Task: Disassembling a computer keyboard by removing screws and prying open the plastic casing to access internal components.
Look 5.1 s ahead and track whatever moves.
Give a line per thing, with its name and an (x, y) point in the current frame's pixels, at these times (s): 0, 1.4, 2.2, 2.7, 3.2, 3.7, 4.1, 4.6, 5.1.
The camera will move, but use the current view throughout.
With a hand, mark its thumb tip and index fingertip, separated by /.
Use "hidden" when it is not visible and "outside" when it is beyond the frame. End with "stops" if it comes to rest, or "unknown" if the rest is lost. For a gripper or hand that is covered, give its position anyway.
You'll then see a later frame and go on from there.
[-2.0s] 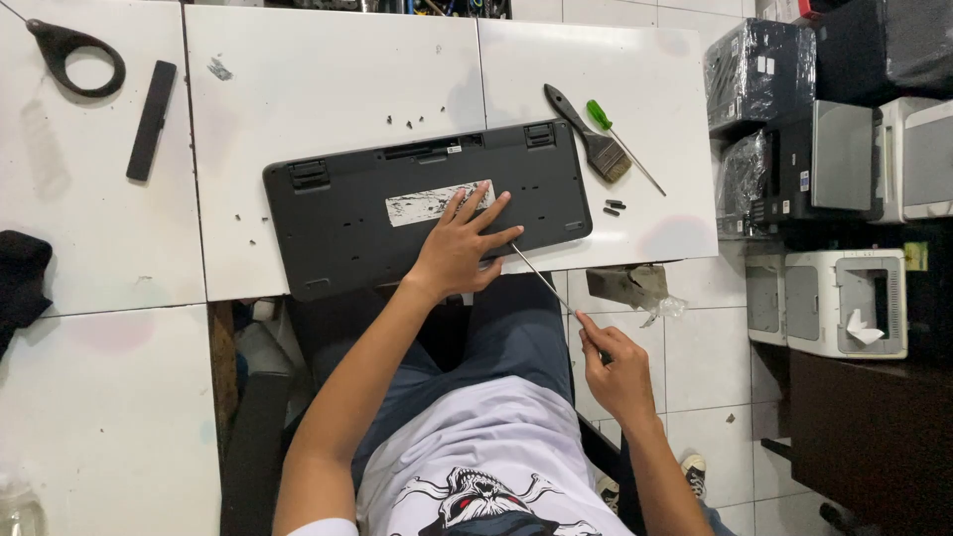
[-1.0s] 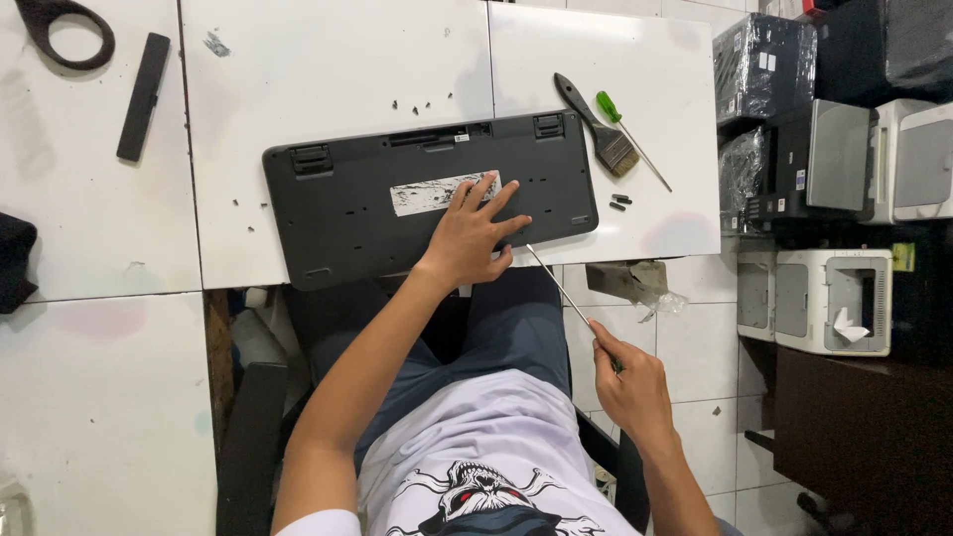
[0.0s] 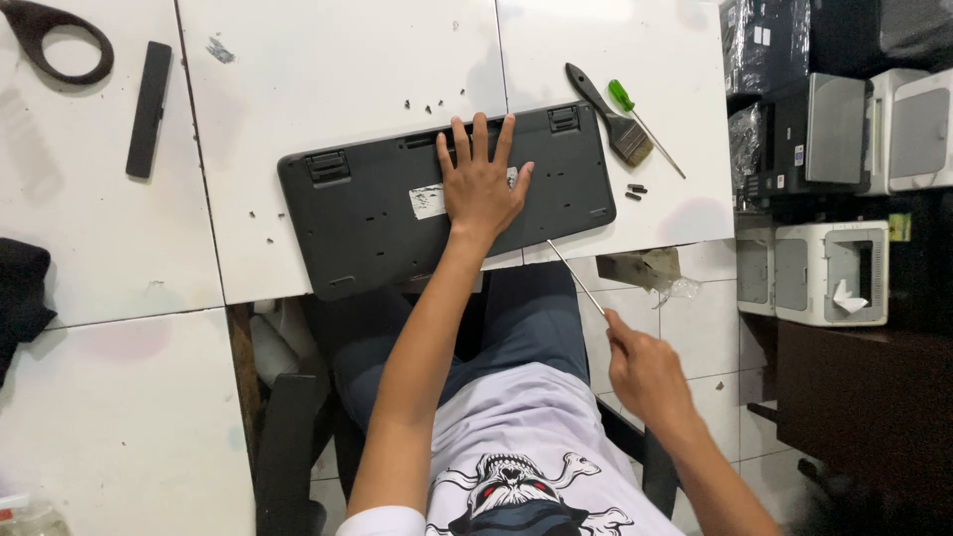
long flathead screwdriver with dark handle: (590, 296) (612, 293) (624, 275) (622, 283) (586, 302) (583, 298) (572, 305) (568, 313) (564, 308)
left hand: (530, 164)/(510, 115) (521, 253)/(532, 217) (522, 255)/(530, 213) (520, 254)/(527, 214) (513, 225)/(521, 192) (504, 225)/(515, 194) (516, 221)/(529, 172) stops
right hand: (618, 344)/(605, 314) (628, 338)/(622, 312) (638, 306)/(632, 288) (642, 309)/(637, 291) (616, 339)/(602, 316) (618, 335)/(601, 315) (601, 347)/(585, 319) (598, 362)/(584, 334) (589, 351)/(577, 324)

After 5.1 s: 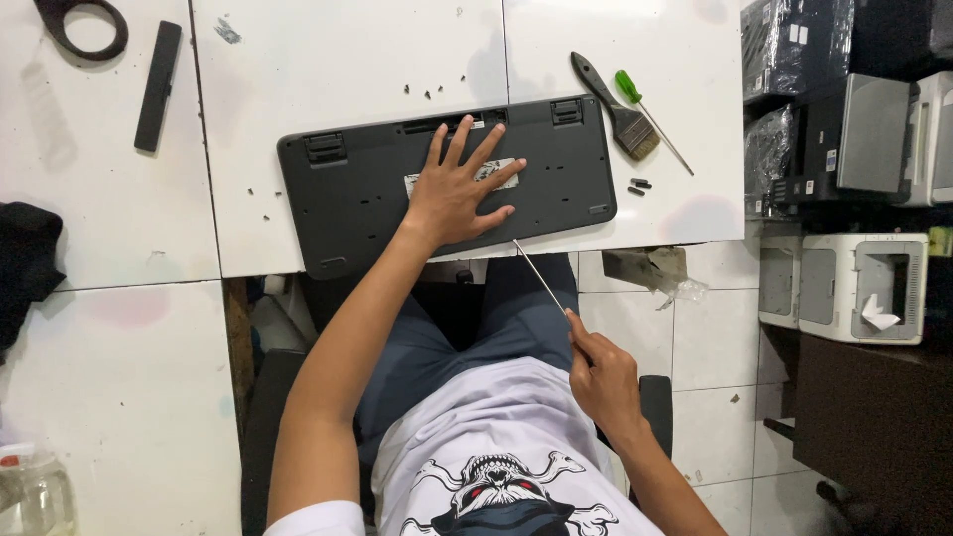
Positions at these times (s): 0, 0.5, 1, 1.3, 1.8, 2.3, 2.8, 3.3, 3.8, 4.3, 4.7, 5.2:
long flathead screwdriver with dark handle: (555, 299) (537, 299) (540, 301) (541, 303) (520, 303) (504, 300) (498, 308) (470, 311) (471, 311) (458, 313) (451, 304) (455, 314)
left hand: (512, 209)/(527, 161) (512, 208)/(530, 163) (500, 238)/(527, 168) (504, 234)/(525, 169) (504, 234)/(527, 167) (499, 253)/(531, 167) (493, 252)/(530, 166) (494, 250)/(531, 167) (495, 249)/(531, 165) (508, 255)/(534, 160) stops
right hand: (579, 344)/(568, 316) (550, 334)/(544, 309) (558, 342)/(549, 312) (569, 349)/(553, 315) (552, 348)/(531, 313) (522, 334)/(509, 303) (524, 349)/(506, 314) (478, 340)/(469, 310) (484, 339)/(475, 310) (478, 349)/(462, 313) (467, 332)/(451, 299) (479, 353)/(461, 318)

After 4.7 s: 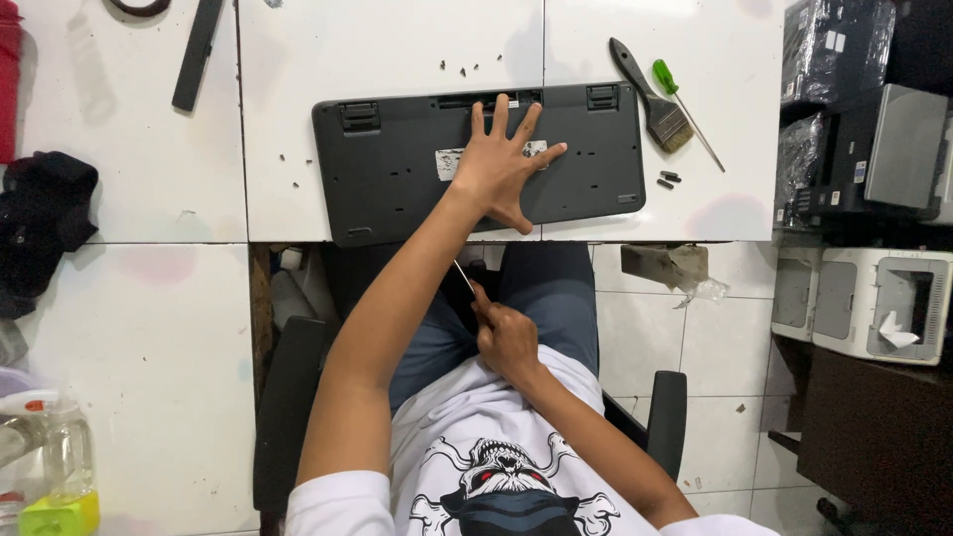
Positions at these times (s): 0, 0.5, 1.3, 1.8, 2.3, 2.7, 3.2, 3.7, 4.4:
long flathead screwdriver with dark handle: (471, 286) (476, 294) (471, 298) (461, 291) (460, 291) (456, 299) (445, 298) (441, 294) (439, 302)
right hand: (485, 314)/(472, 280) (497, 335)/(482, 298) (495, 338)/(478, 298) (475, 314)/(463, 288) (473, 314)/(461, 287) (482, 334)/(463, 297) (468, 326)/(442, 293) (455, 315)/(448, 313) (464, 339)/(447, 316)

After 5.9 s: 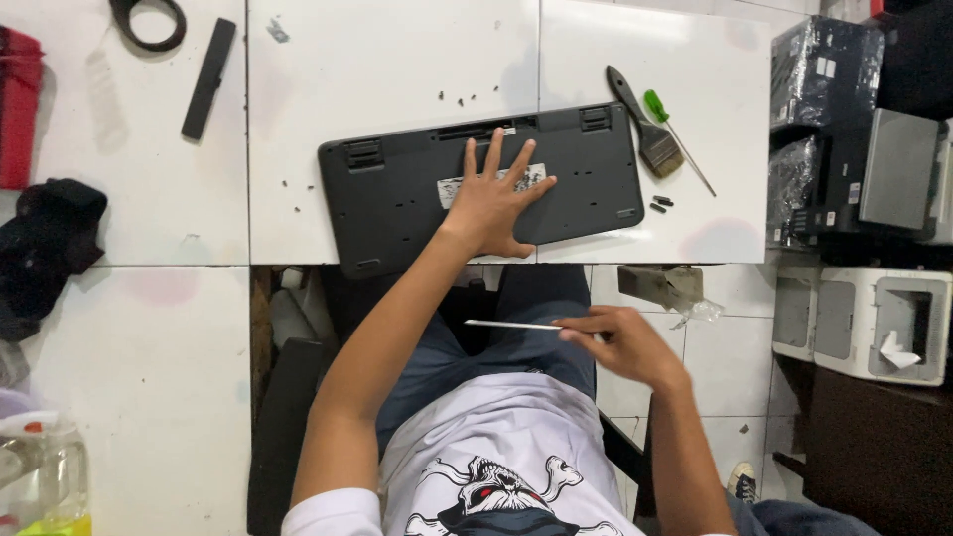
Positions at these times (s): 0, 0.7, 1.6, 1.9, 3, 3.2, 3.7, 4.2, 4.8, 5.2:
black computer keyboard: (481, 188) (469, 204) (463, 210) (465, 207) (459, 210) (463, 212) (473, 220) stops
long flathead screwdriver with dark handle: (545, 328) (693, 218) (694, 203) (697, 177) (662, 210) (656, 223) (663, 260) (660, 262) (683, 251) (689, 235)
left hand: (526, 253)/(554, 181) (496, 277)/(541, 209) (491, 284)/(532, 219) (498, 285)/(541, 214) (493, 286)/(532, 215) (491, 288)/(532, 222) (485, 299)/(539, 241) (486, 299)/(541, 241) (515, 303)/(555, 239) (530, 301)/(567, 238)
right hand: (569, 331)/(553, 318) (712, 235)/(709, 225) (720, 215)/(711, 201) (745, 178)/(716, 175) (676, 223)/(673, 216) (669, 241)/(668, 233) (674, 277)/(672, 267) (672, 281)/(670, 267) (701, 268)/(696, 257) (710, 241)/(702, 236)

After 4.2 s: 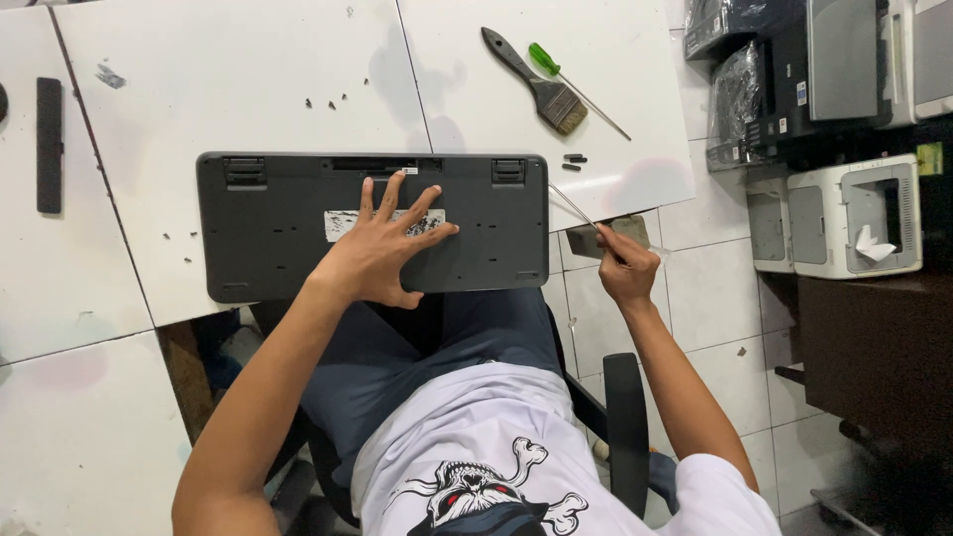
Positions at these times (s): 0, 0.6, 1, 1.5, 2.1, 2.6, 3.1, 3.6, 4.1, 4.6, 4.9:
long flathead screwdriver with dark handle: (588, 220) (605, 206) (608, 187) (590, 196) (584, 200) (595, 207) (614, 201) (598, 182) (551, 198) (548, 188) (549, 186)
left hand: (409, 303)/(451, 231) (440, 301)/(460, 227) (455, 294)/(472, 223) (442, 292)/(472, 224) (437, 290)/(475, 224) (394, 283)/(359, 238) (292, 298)/(214, 284) (265, 292)/(210, 279) (254, 290)/(212, 285) (228, 271)/(224, 291) (222, 268)/(223, 297)
right hand: (606, 237)/(598, 224) (626, 219)/(617, 209) (631, 189)/(620, 186) (606, 208)/(601, 200) (600, 212)/(596, 205) (609, 225)/(608, 214) (640, 215)/(630, 208) (616, 209)/(609, 203) (543, 233)/(555, 214) (538, 229)/(553, 210) (538, 226)/(555, 201)

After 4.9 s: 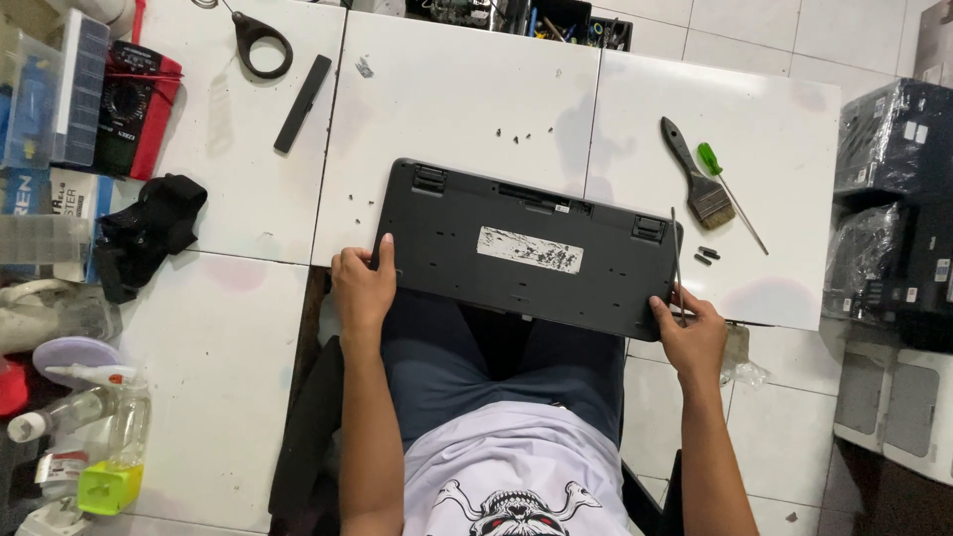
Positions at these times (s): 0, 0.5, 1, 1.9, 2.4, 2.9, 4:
black computer keyboard: (529, 250) (528, 246) (526, 233) (516, 223) (504, 220) (554, 192) (558, 181)
long flathead screwdriver with dark handle: (677, 268) (688, 224) (652, 158) (581, 81) (560, 84) (627, 120) (581, 403)
left hand: (387, 237)/(371, 260) (400, 295)/(382, 303) (423, 321)/(400, 317) (503, 363)/(501, 357) (500, 361)/(497, 355) (557, 336)/(551, 325) (532, 338)/(580, 276)
right hand: (654, 299)/(677, 283) (663, 242)/(682, 230) (635, 184)/(668, 172) (571, 114)/(594, 87) (552, 110)/(573, 79) (617, 146)/(630, 123) (592, 448)/(589, 412)

